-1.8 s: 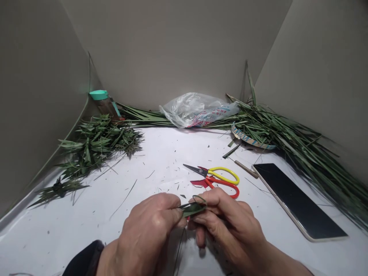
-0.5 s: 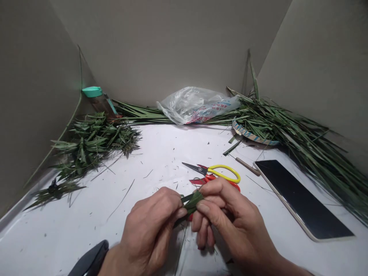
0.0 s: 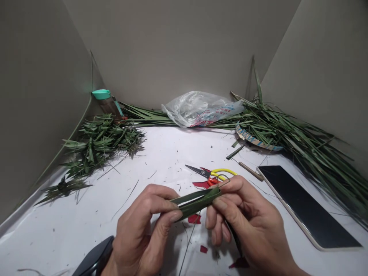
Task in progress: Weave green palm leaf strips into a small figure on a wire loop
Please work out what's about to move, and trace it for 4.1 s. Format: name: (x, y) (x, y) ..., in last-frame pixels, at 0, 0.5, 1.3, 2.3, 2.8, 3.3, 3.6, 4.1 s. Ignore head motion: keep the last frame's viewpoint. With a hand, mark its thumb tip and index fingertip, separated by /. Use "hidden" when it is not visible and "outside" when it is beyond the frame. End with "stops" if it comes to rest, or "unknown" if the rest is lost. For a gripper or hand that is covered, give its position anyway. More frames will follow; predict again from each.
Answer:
green woven palm leaf figure with wire loop: (204, 199) (201, 197) (193, 201) (192, 196) (196, 193) (196, 199) (197, 197) (207, 188)
left hand: (168, 208)/(178, 215) (168, 197)/(172, 207) (190, 196)/(195, 217) (193, 193)/(195, 213) (196, 191)/(198, 205) (193, 192)/(195, 210) (188, 183)/(197, 201) (215, 176)/(212, 185)
right hand: (211, 189)/(218, 197) (210, 185)/(215, 193) (197, 199)/(197, 203) (196, 192)/(197, 197) (199, 192)/(201, 201) (198, 194)/(204, 203) (201, 188)/(208, 198) (202, 175)/(196, 175)

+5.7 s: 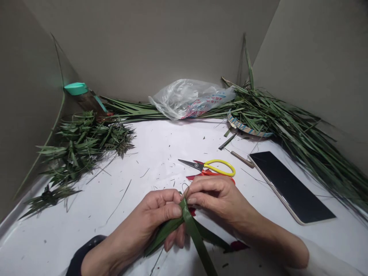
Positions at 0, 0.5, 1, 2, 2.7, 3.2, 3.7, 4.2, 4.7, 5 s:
green woven palm leaf figure with wire loop: (186, 212) (185, 210) (186, 207) stops
left hand: (187, 204)/(183, 218) (185, 200)/(183, 213) (184, 198)/(183, 211) (186, 194)/(182, 210) (187, 195)/(181, 211) (186, 195)/(182, 210) (187, 198)/(182, 209) (186, 199)/(182, 213) stops
right hand: (187, 199)/(184, 206) (184, 196)/(183, 206) (185, 192)/(184, 200) (194, 189)/(194, 173) (194, 185)/(194, 168) (190, 187)/(191, 170) (189, 188)/(189, 172) (191, 188)/(191, 171) (191, 188)/(192, 170) (192, 186)/(193, 168)

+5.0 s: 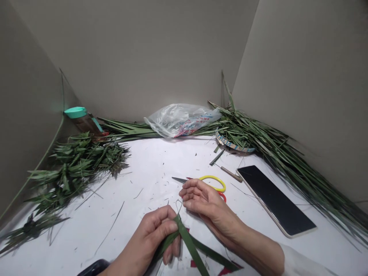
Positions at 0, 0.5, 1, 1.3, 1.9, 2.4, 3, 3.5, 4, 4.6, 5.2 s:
green woven palm leaf figure with wire loop: (181, 227) (181, 227) (181, 227) (181, 227) (181, 228) (181, 228) (181, 228) (181, 228) (181, 228) (174, 221) (168, 211)
left hand: (181, 219)/(176, 237) (181, 218)/(175, 236) (180, 218)/(177, 235) (182, 218)/(176, 236) (181, 217)/(176, 235) (182, 218)/(178, 235) (182, 218)/(178, 234) (181, 218)/(179, 235) (181, 217)/(177, 235) (174, 211)/(171, 226) (164, 206)/(165, 225)
right hand: (185, 205)/(186, 187) (186, 208)/(186, 188) (186, 203)/(189, 183) (185, 204)/(187, 182) (185, 201)/(186, 183) (186, 197)/(192, 199) (195, 207)/(194, 206) (194, 207)/(195, 208) (185, 208)/(188, 192) (185, 203)/(187, 191) (176, 220)/(177, 217)

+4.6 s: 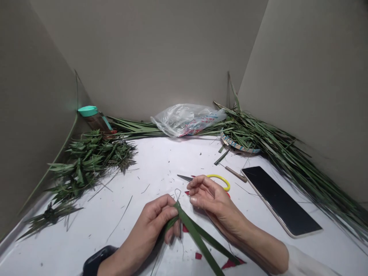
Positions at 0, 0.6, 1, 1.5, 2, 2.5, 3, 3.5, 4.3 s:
green woven palm leaf figure with wire loop: (181, 214) (174, 205) (177, 208) (178, 209) (178, 210) (179, 211) (179, 210) (180, 212) (184, 215)
left hand: (180, 205)/(177, 218) (171, 200)/(172, 217) (173, 204)/(174, 220) (177, 205)/(175, 223) (177, 209)/(178, 222) (177, 210)/(180, 219) (178, 210)/(181, 221) (178, 212)/(181, 223) (184, 221)/(189, 225)
right hand: (191, 198)/(193, 186) (182, 213)/(183, 211) (176, 216)/(176, 224) (183, 213)/(183, 226) (184, 212)/(179, 225) (184, 212)/(182, 223) (185, 211)/(183, 217) (185, 211)/(185, 217) (188, 213)/(190, 215)

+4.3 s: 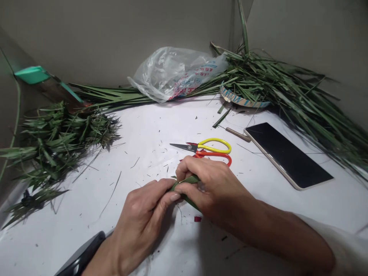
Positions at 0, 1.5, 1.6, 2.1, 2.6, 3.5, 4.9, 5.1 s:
green woven palm leaf figure with wire loop: (177, 186) (172, 194) (170, 195) (171, 199) (167, 184) (169, 193) (162, 178) (168, 180)
left hand: (176, 193)/(183, 195) (166, 195)/(182, 200) (166, 193)/(183, 198) (168, 195)/(184, 201) (165, 185)/(170, 203) (169, 195)/(178, 217) (158, 177)/(163, 186) (165, 183)/(170, 194)
right hand: (182, 183)/(183, 185) (166, 184)/(181, 196) (170, 186)/(187, 205) (177, 185)/(179, 197) (188, 194)/(171, 198) (171, 185)/(163, 172) (176, 193)/(169, 188) (174, 187)/(178, 200)

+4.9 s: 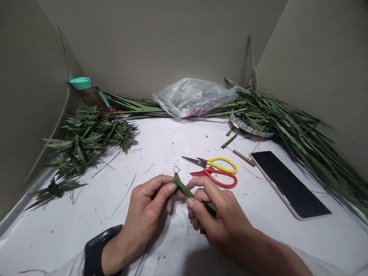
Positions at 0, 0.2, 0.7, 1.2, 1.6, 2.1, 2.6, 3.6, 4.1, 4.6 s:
green woven palm leaf figure with wire loop: (180, 186) (184, 188) (185, 193) (183, 193) (184, 196) (190, 201) (197, 212) (183, 195) (184, 199) (190, 204)
left hand: (178, 184)/(181, 193) (182, 190)/(186, 201) (183, 190)/(186, 198) (186, 190)/(184, 201) (184, 189)/(182, 201) (190, 196)/(192, 207) (196, 207)/(196, 223) (183, 194)/(186, 204) (186, 196)/(188, 207) (192, 196)/(191, 210)
right hand: (190, 200)/(185, 195) (189, 195)/(192, 207) (192, 205)/(194, 217) (187, 204)/(195, 215) (185, 210)/(189, 222) (197, 194)/(198, 204) (195, 196)/(200, 199) (186, 202)/(189, 216) (189, 211)/(190, 227) (190, 198)/(192, 196)

